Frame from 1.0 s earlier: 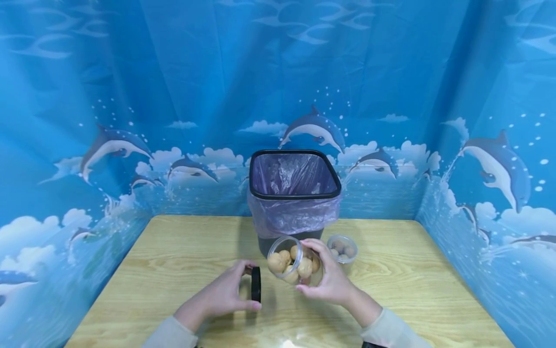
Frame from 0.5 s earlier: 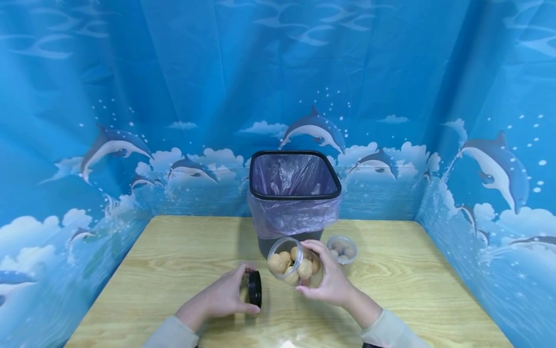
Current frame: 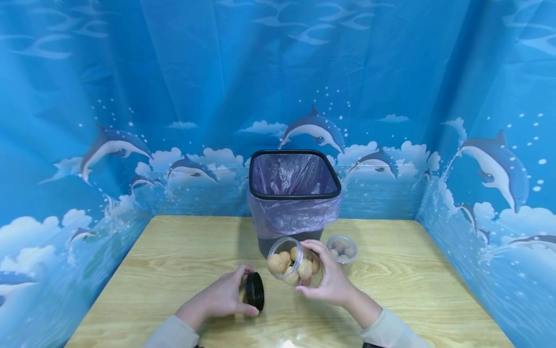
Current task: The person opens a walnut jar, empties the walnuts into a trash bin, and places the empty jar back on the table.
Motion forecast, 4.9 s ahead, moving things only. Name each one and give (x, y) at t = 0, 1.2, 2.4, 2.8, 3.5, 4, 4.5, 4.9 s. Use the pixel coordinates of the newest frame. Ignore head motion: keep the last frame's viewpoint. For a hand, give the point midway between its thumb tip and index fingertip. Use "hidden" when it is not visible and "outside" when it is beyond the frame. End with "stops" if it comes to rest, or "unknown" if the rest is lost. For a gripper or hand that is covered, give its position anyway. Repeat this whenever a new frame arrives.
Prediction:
clear plastic jar: (296, 262) (297, 263) (299, 263) (299, 263) (302, 261) (303, 261) (309, 261) (312, 260)
black round jar lid: (255, 292) (248, 291) (244, 293) stops
bunch of walnuts: (293, 264) (294, 264) (296, 265) (296, 265) (300, 263) (300, 263) (306, 263) (309, 261)
left hand: (255, 291) (246, 292) (240, 297) (239, 297) (240, 294) (238, 293) (242, 271) (245, 244)
right hand: (300, 267) (302, 266) (303, 268) (303, 268) (307, 266) (307, 267) (314, 266) (317, 264)

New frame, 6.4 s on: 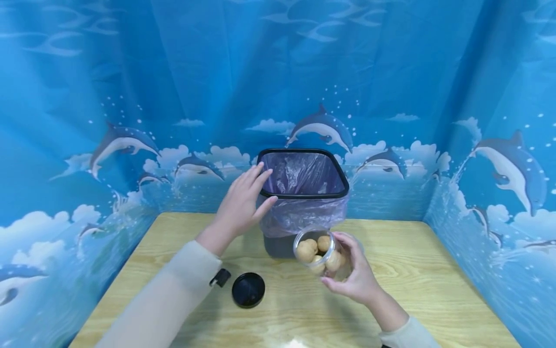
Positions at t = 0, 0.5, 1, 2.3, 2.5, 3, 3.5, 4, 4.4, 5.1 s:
clear plastic jar: (322, 254) (325, 252) (334, 245) (362, 207) (364, 201) (368, 183) (366, 174) (358, 168) (356, 167) (353, 165)
bunch of walnuts: (319, 254) (323, 251) (332, 245) (361, 207) (363, 201) (367, 184) (363, 176) (357, 171) (353, 170) (349, 169)
right hand: (329, 259) (331, 256) (340, 248) (370, 209) (373, 204) (374, 185) (370, 175) (360, 170) (356, 168) (352, 167)

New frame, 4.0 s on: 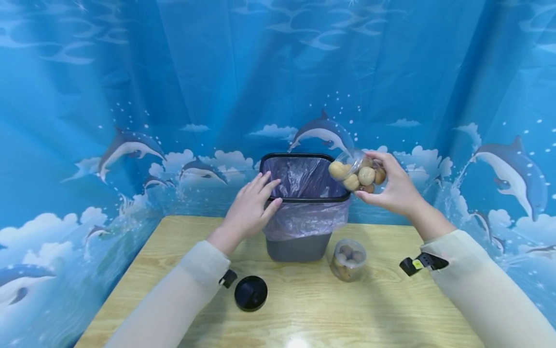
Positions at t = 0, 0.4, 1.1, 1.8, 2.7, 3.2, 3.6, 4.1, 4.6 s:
clear plastic jar: (360, 172) (357, 170) (354, 169) (351, 169) (349, 171) (348, 171) (344, 171) (341, 171) (338, 171)
bunch of walnuts: (358, 175) (355, 174) (351, 173) (348, 173) (349, 174) (348, 174) (344, 174) (341, 175) (339, 175)
right hand: (361, 173) (357, 171) (353, 171) (349, 171) (345, 172) (345, 172) (342, 171) (340, 172) (337, 172)

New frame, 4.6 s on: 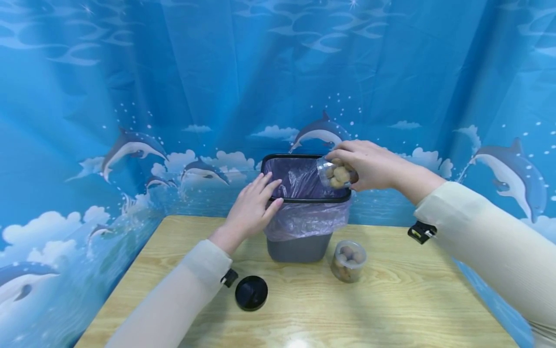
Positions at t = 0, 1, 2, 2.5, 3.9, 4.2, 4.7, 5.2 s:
clear plastic jar: (339, 172) (333, 173) (330, 172) (332, 170) (336, 176) (337, 176) (337, 175) (332, 154)

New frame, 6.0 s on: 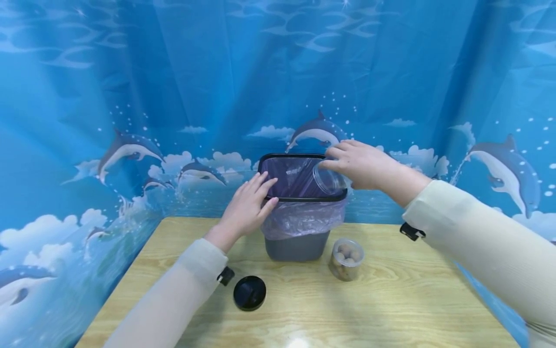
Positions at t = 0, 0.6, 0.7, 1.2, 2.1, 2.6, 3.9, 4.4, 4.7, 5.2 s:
clear plastic jar: (333, 174) (334, 175) (335, 175) (338, 173) (353, 178) (364, 184) (354, 218) (347, 236) (343, 241) (336, 250)
right hand: (335, 174) (336, 179) (337, 179) (339, 179) (351, 184) (361, 192) (355, 224) (349, 236) (346, 242) (337, 252)

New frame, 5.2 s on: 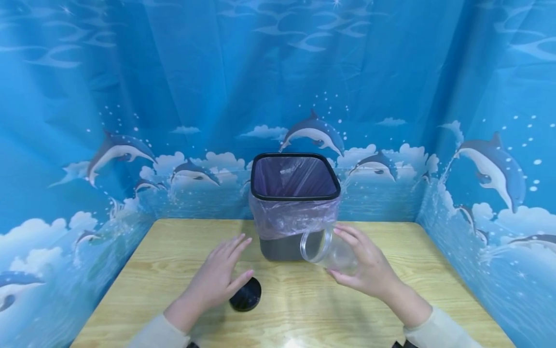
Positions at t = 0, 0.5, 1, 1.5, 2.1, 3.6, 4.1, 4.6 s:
clear plastic jar: (329, 248) (325, 255) (322, 256) (319, 258) (315, 260) (313, 267) stops
black round jar lid: (245, 294) (245, 294) (245, 294) (245, 294) (245, 292) (246, 294) (252, 289) (257, 281)
left hand: (252, 255) (252, 260) (251, 268) (251, 278) (248, 286) (245, 296) (250, 290) (256, 283)
right hand: (331, 251) (326, 257) (325, 259) (322, 261) (319, 263) (316, 268) stops

